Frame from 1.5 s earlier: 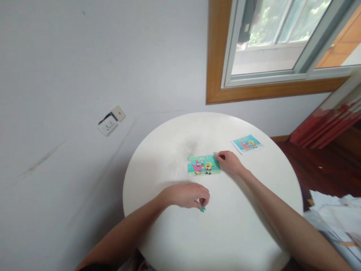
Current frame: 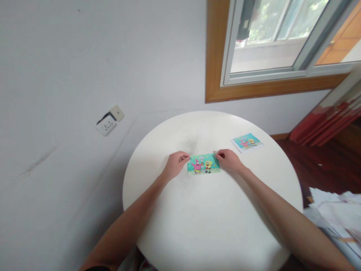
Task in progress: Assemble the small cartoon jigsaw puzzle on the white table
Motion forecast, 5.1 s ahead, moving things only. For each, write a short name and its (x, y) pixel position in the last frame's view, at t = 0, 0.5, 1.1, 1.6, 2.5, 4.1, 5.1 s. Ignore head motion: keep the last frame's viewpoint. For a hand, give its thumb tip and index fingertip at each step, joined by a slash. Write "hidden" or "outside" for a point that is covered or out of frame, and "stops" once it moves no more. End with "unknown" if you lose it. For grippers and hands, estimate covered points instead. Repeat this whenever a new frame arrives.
cartoon jigsaw puzzle: (203, 164) (203, 164) (203, 164) (203, 164) (203, 164) (260, 156) (262, 157)
left hand: (189, 159)/(191, 159) (188, 159)/(189, 159) (187, 160)/(189, 159) (188, 159)/(189, 159) (186, 154)/(187, 152) (258, 165)/(253, 153) (202, 168)/(202, 155)

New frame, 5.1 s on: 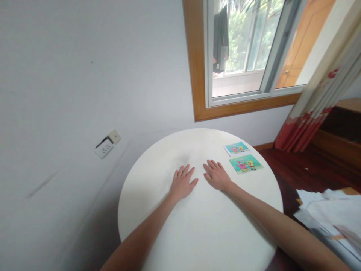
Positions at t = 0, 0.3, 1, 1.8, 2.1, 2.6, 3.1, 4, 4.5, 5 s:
cartoon jigsaw puzzle: (245, 163) (245, 163) (243, 163) (205, 173) (205, 175) (180, 199) (158, 197) (182, 189) (178, 189) (179, 188)
cartoon reference picture card: (237, 148) (237, 148) (237, 148) (229, 150) (226, 150) (173, 159) (151, 165) stops
left hand: (196, 180)/(195, 168) (196, 180)/(195, 169) (195, 179)/(194, 169) (202, 185)/(197, 168) (203, 185)/(199, 169) (178, 213)/(177, 192) (153, 213)/(153, 192) (177, 201)/(180, 179) (179, 201)/(179, 181) (182, 186)/(179, 183)

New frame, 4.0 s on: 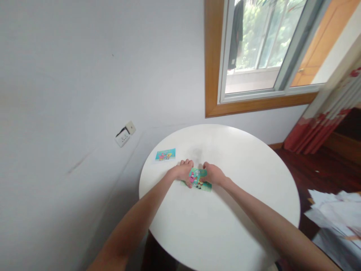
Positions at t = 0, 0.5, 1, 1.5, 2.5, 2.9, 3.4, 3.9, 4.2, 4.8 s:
left hand: (192, 190)/(193, 170) (194, 189)/(194, 172) (196, 176)/(193, 173) (193, 158)/(195, 160) (189, 153)/(192, 154) (189, 152)/(193, 155) (194, 163)/(195, 162) (185, 158)/(187, 158) (183, 167)/(184, 165) (189, 182)/(189, 171)
right hand: (202, 182)/(204, 170) (198, 172)/(199, 171) (194, 165)/(195, 167) (197, 155)/(197, 158) (200, 151)/(199, 151) (204, 149)/(202, 147) (197, 164)/(196, 162) (202, 155)/(199, 156) (198, 174)/(197, 168) (201, 187)/(199, 174)

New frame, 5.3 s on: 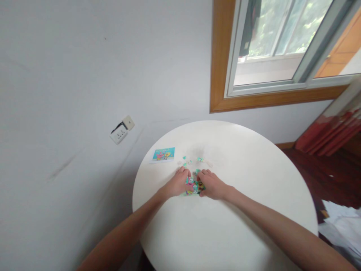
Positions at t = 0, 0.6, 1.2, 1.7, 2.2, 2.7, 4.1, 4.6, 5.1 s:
left hand: (191, 189)/(191, 178) (186, 180)/(187, 181) (201, 159)/(199, 164) (196, 160)/(196, 162) (191, 160)/(196, 158) (201, 164)/(203, 157) (199, 165)/(201, 167) (195, 161)/(198, 163) (190, 182)/(192, 178)
right hand: (201, 196)/(198, 182) (203, 174)/(203, 178) (196, 162)/(202, 168) (195, 160)/(197, 165) (200, 159)/(198, 155) (200, 161)/(199, 155) (202, 160)/(201, 162) (204, 160)/(200, 161) (211, 188)/(206, 180)

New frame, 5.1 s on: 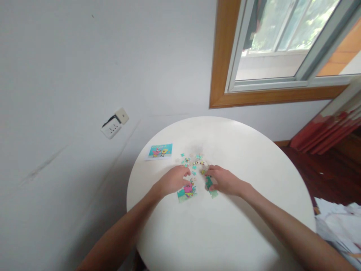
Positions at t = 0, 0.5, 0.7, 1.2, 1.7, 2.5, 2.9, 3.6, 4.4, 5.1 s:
left hand: (189, 181)/(190, 177) (190, 198)/(190, 184) (188, 205)/(189, 187) (188, 198)/(190, 191) (190, 175)/(192, 176) (187, 165)/(189, 167) (187, 173)/(192, 171) (180, 186)/(183, 182) (186, 187)/(188, 182) (193, 175)/(193, 178)
right hand: (210, 188)/(205, 179) (199, 185)/(196, 182) (201, 181)/(196, 179) (201, 183)/(195, 183) (191, 181)/(188, 177) (197, 166)/(192, 167) (190, 196)/(189, 190) (199, 179)/(196, 178) (195, 191)/(193, 188) (199, 176)/(198, 176)

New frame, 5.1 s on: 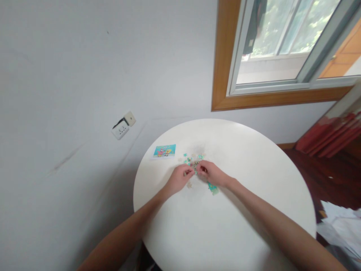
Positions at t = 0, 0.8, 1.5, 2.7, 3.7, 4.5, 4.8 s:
cartoon jigsaw puzzle: (195, 170) (199, 169) (197, 166) (200, 168) (203, 168) (200, 168) (197, 167)
left hand: (194, 173)/(195, 176) (198, 162)/(199, 161) (208, 185)/(211, 180) (203, 169)/(204, 172) (207, 170)/(207, 170) (196, 161)/(199, 162) (190, 157)/(192, 159)
right hand: (200, 174)/(199, 174) (205, 162)/(205, 159) (216, 167)/(209, 165) (210, 171)/(206, 172) (212, 170)/(212, 166) (216, 164)/(213, 164) (211, 162)/(209, 161)

